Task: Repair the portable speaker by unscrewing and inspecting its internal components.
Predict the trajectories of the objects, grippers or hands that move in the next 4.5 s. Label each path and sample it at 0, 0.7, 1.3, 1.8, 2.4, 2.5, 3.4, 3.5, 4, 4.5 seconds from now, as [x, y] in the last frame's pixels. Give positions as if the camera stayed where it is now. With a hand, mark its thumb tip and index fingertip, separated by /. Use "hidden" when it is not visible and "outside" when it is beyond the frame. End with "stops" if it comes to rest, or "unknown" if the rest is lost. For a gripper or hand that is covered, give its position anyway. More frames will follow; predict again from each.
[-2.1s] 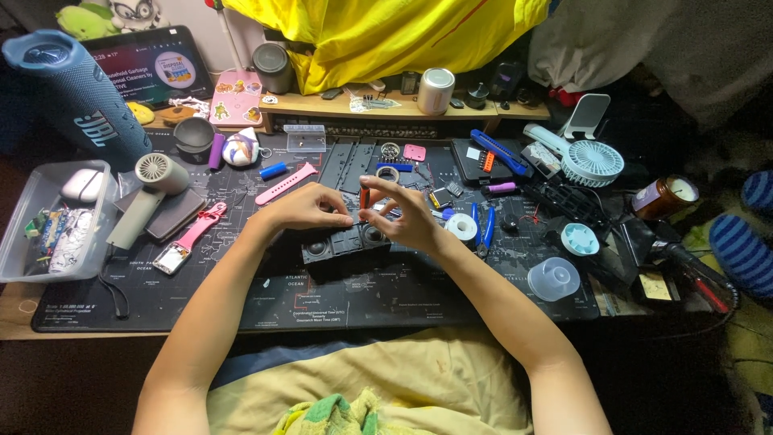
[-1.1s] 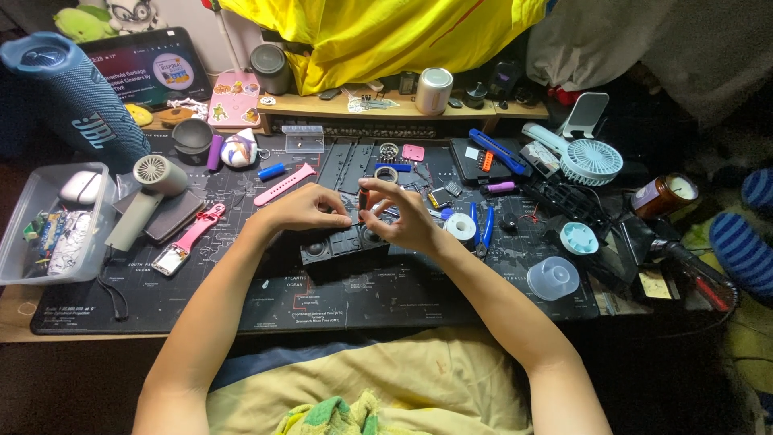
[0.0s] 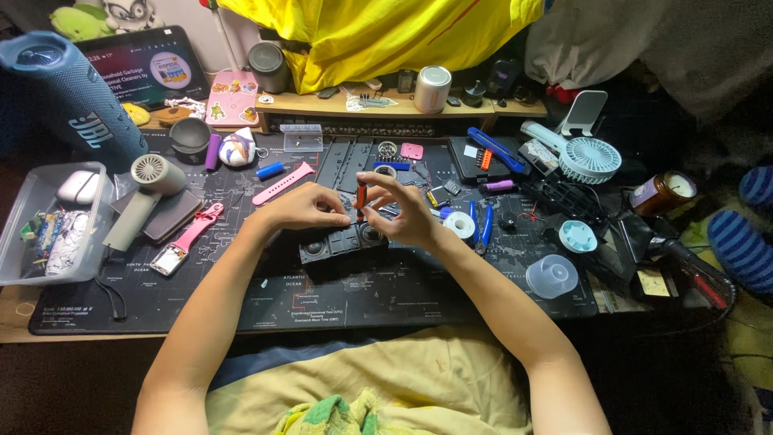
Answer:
orange and black precision screwdriver: [360, 197] [359, 198] [361, 199] [360, 199] [359, 203] [360, 202] [407, 147] [409, 142] [416, 136] [417, 134]
left hand: [351, 224]/[347, 225] [351, 224]/[346, 225] [352, 225]/[347, 228] [351, 224]/[345, 228] [351, 225]/[347, 227] [351, 225]/[347, 227] [314, 175]/[315, 171] [314, 172]/[314, 168] [349, 152]/[349, 151] [349, 139]/[350, 143]
right hand: [363, 211]/[358, 174] [361, 211]/[358, 175] [360, 214]/[361, 176] [357, 212]/[361, 177] [353, 213]/[360, 184] [354, 214]/[361, 185] [393, 156]/[425, 120] [400, 150]/[433, 115] [410, 145]/[440, 110] [409, 143]/[440, 108]

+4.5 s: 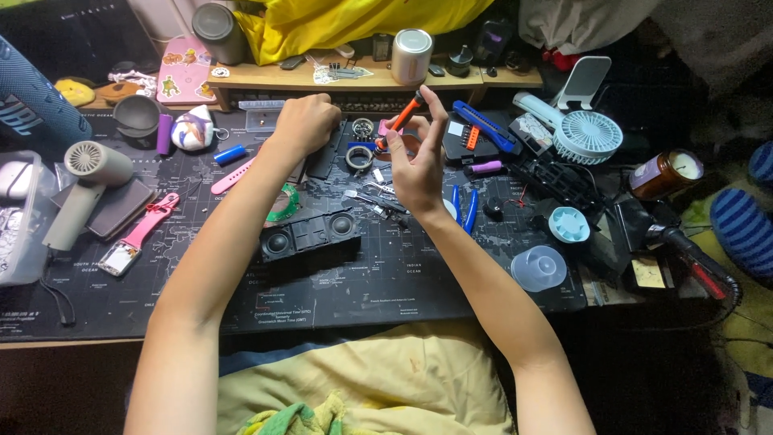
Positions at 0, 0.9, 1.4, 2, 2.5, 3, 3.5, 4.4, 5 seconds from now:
orange and black precision screwdriver: [402, 118] [402, 118] [404, 120] [391, 135] [395, 131] [393, 136] [392, 133] [390, 130] [391, 126]
left hand: [331, 120]/[332, 124] [331, 124]/[331, 127] [332, 129]/[326, 120] [341, 140]/[335, 139] [332, 168]/[329, 188] [333, 178]/[336, 174] [328, 172]/[337, 171] [318, 147]/[325, 168] [336, 164]/[342, 168]
right hand: [394, 129]/[428, 88] [391, 132]/[425, 91] [393, 134]/[427, 94] [385, 146]/[417, 106] [384, 142]/[423, 101] [378, 142]/[421, 102] [378, 140]/[424, 95] [379, 142]/[416, 98] [377, 141]/[411, 98]

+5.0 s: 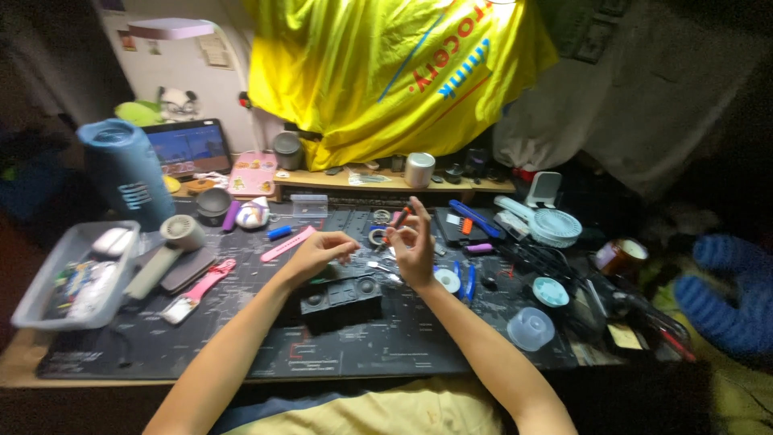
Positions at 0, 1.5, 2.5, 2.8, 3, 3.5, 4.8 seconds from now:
left hand: [354, 246]/[359, 249] [346, 246]/[350, 249] [371, 262]/[374, 259] [372, 262]/[372, 260] [372, 263]/[371, 258] [371, 260]/[371, 259] [374, 265]/[374, 260]
right hand: [388, 229]/[415, 197] [386, 233]/[404, 209] [387, 239]/[417, 206] stops

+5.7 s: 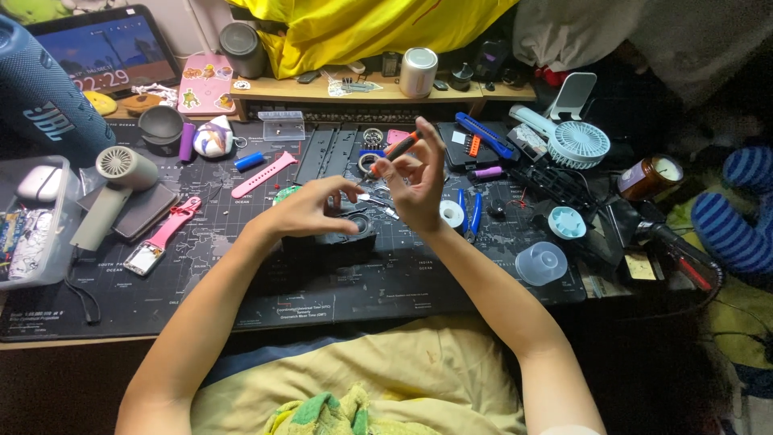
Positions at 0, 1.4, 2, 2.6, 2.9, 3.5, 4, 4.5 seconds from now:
orange and black precision screwdriver: [397, 150] [372, 168] [373, 170] [369, 172] [368, 173] stops
black dual-driver speaker module: [331, 231] [326, 217] stops
left hand: [363, 231]/[365, 194] [359, 232]/[342, 193] stops
right hand: [379, 162]/[422, 119] [363, 181]/[376, 144] [363, 180]/[375, 143] [361, 183]/[371, 145] [361, 184]/[370, 147] [356, 186]/[365, 150] [357, 189]/[357, 159] [359, 187]/[361, 157]

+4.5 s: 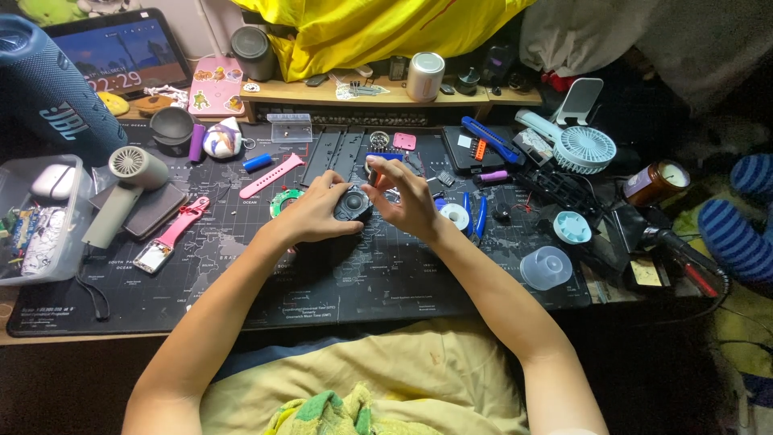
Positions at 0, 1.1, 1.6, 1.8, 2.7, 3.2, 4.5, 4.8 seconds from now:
right hand: [366, 187]/[369, 157] [365, 184]/[373, 143] [363, 185]/[366, 148] [361, 188]/[363, 153] [371, 173]/[368, 143] stops

